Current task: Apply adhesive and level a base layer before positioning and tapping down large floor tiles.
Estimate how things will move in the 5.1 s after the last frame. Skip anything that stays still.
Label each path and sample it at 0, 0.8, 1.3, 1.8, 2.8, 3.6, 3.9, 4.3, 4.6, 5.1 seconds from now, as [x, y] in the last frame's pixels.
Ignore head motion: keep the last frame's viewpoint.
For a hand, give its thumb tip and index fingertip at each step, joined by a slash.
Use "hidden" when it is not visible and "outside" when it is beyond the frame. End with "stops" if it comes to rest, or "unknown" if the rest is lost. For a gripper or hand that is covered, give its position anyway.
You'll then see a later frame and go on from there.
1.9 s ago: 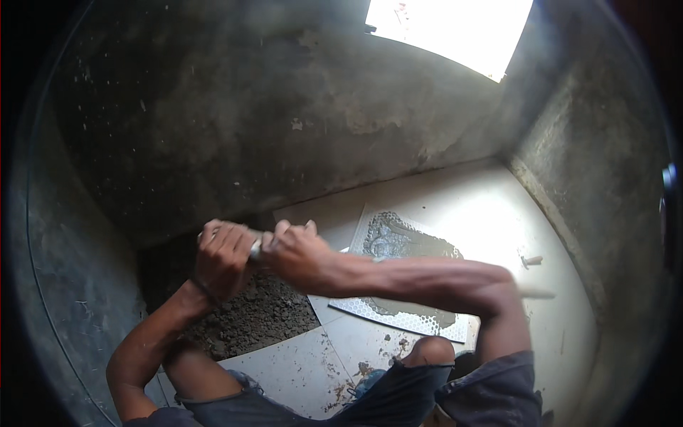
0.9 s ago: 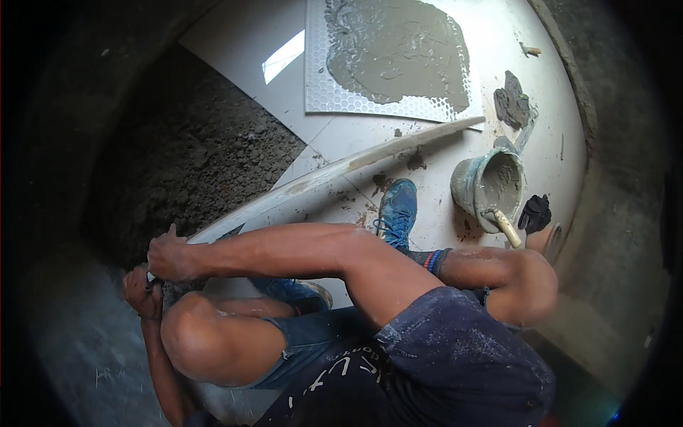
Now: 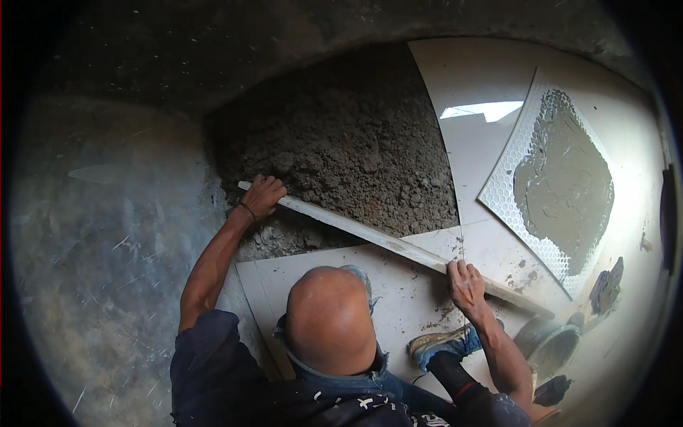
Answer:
long wooden screed board: [399, 247] [409, 197] [368, 205] [369, 247] [463, 183] [423, 170] [423, 177] [402, 188] [384, 172] [339, 171]
left hand: [272, 206]/[280, 195] [292, 147]/[294, 135] [246, 182]/[249, 169] [262, 213]/[269, 203] [388, 75]/[396, 76] [342, 96]/[349, 93] [327, 101]/[334, 95] [304, 117]/[312, 113] [289, 110]/[294, 105] [244, 116]/[249, 111]
right hand: [453, 277]/[454, 272] [474, 237]/[472, 233] [424, 220]/[421, 215] [440, 280]/[437, 275] [488, 265]/[497, 262] [477, 240]/[478, 237] [476, 245]/[481, 243] [461, 244]/[457, 237] [441, 219]/[440, 215] [387, 204]/[387, 198]

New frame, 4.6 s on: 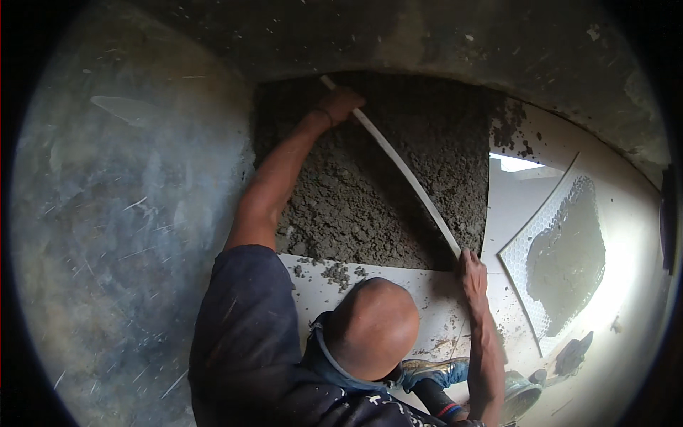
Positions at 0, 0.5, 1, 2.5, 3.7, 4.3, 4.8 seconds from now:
long wooden screed board: [429, 205] [387, 189] [398, 205] [377, 281] [524, 270] [475, 256] [510, 258]
left hand: [351, 110]/[359, 107] [300, 97]/[307, 94] [320, 137]/[318, 120] [289, 257]/[288, 247] [548, 181]/[553, 178] [481, 141]/[489, 143] [531, 168]/[538, 167]
right hand: [463, 262]/[463, 258] [424, 236]/[426, 230] [435, 250]/[437, 245] [443, 304]/[443, 302] [503, 312]/[510, 313] [468, 302]/[476, 299] [495, 292]/[504, 290]

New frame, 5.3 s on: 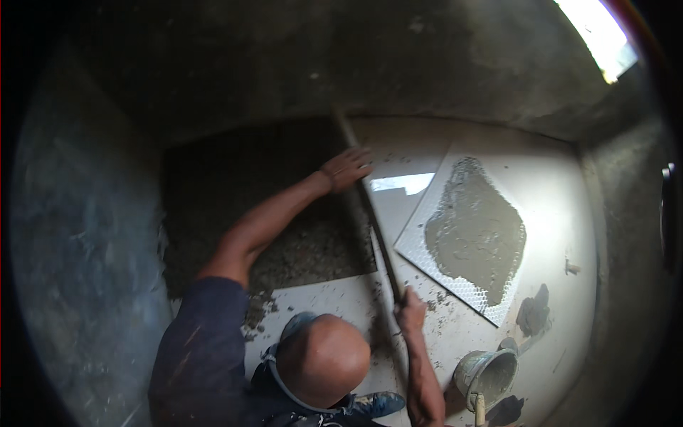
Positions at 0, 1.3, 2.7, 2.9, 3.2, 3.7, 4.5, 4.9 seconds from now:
long wooden screed board: [387, 259] [309, 252] [320, 345] [314, 338] [320, 328] [334, 319] [393, 274] [369, 260]
left hand: [353, 177]/[365, 170] [267, 178]/[268, 178] [233, 344]/[235, 337] [219, 325]/[223, 321] [248, 289]/[248, 288] [283, 254]/[284, 254] [355, 190]/[360, 191] [308, 174]/[315, 173]
right hand: [398, 300]/[405, 293] [332, 296]/[334, 287] [377, 340]/[375, 337] [355, 345]/[351, 340] [369, 355]/[365, 351] [371, 361]/[375, 354] [406, 322]/[411, 317] [386, 294]/[389, 285]

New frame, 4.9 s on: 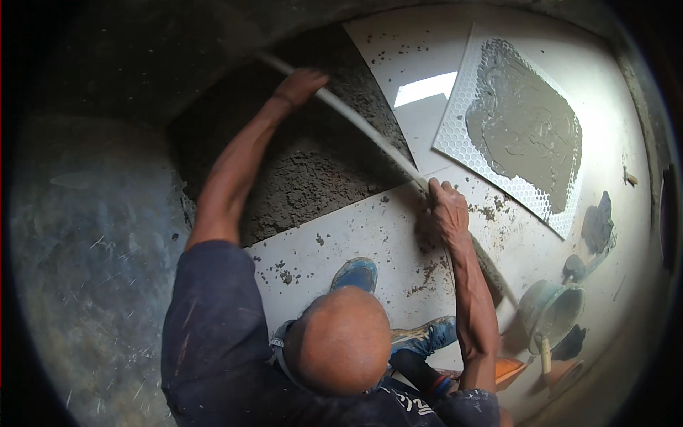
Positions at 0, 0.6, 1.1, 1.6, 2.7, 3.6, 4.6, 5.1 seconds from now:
long wooden screed board: [406, 167] [413, 174] [412, 175] [401, 154] [317, 174] [303, 168] [350, 258] [332, 186]
left hand: [313, 90]/[320, 86] [352, 87]/[356, 86] [335, 89]/[338, 88] [334, 80]/[338, 80] [234, 138]/[239, 134] [215, 150]/[218, 148] [269, 267]/[268, 260] [242, 143]/[244, 141]
right hand: [433, 204]/[435, 193] [435, 227]/[441, 215] [437, 219]/[440, 207] [433, 207]/[435, 197] [369, 200]/[367, 197] [337, 180]/[336, 177] [416, 247]/[413, 245] [384, 216]/[385, 214]

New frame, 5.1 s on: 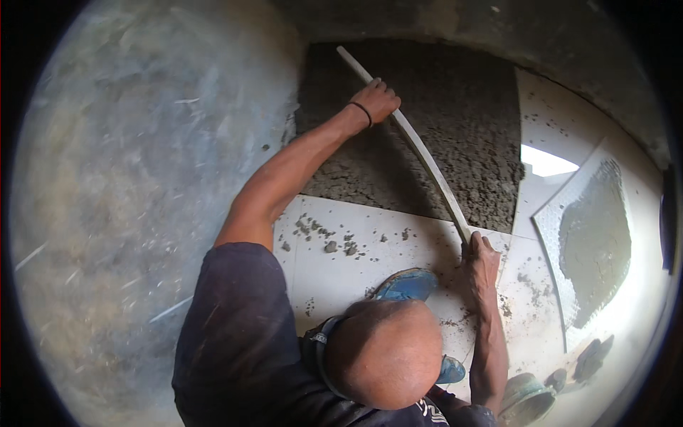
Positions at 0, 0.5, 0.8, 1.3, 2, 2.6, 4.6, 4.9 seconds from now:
long wooden screed board: [448, 197] [512, 238] [520, 248] [502, 246] [552, 294] [548, 300] outside outside
left hand: [387, 107]/[389, 106] [509, 141]/[507, 139] [530, 148]/[526, 146] [497, 138]/[496, 135] [519, 187]/[524, 184] [503, 247]/[514, 227] [510, 170]/[514, 160] [290, 140]/[291, 121]
right hand: [471, 248]/[473, 247] [501, 301]/[507, 299] [507, 297]/[516, 292] [490, 292]/[499, 286] [519, 343]/[528, 341] [517, 344]/[523, 345] outside outside

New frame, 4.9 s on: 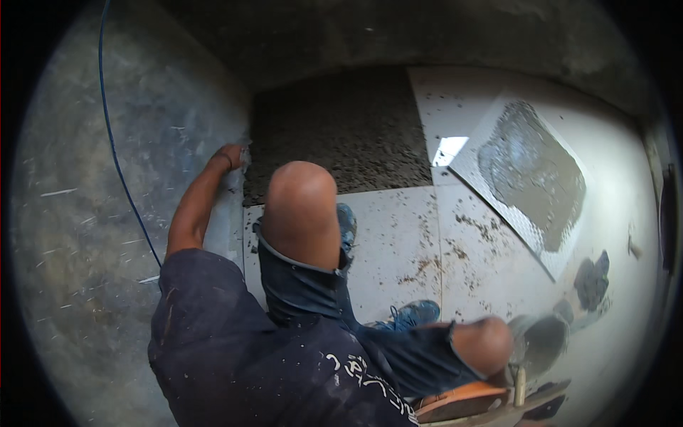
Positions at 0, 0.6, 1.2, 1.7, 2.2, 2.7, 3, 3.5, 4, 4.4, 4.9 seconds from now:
left hand: [246, 160]/[246, 147] [281, 124]/[270, 124] [274, 94]/[260, 97] [319, 83]/[304, 85] [381, 73]/[366, 72] [411, 79]/[405, 70] [401, 101]/[404, 95] [383, 108]/[385, 110] [281, 208]/[282, 209] [294, 201]/[293, 201] [284, 211]/[284, 212]
right hand: [524, 401]/[522, 404] [572, 309]/[578, 317] [565, 289]/[571, 294] [547, 262]/[554, 267] [535, 300]/[540, 303] [530, 299]/[532, 305] [527, 303]/[529, 309] [516, 202]/[518, 203] [379, 83]/[380, 81] [349, 133]/[345, 132] [340, 156]/[339, 149]

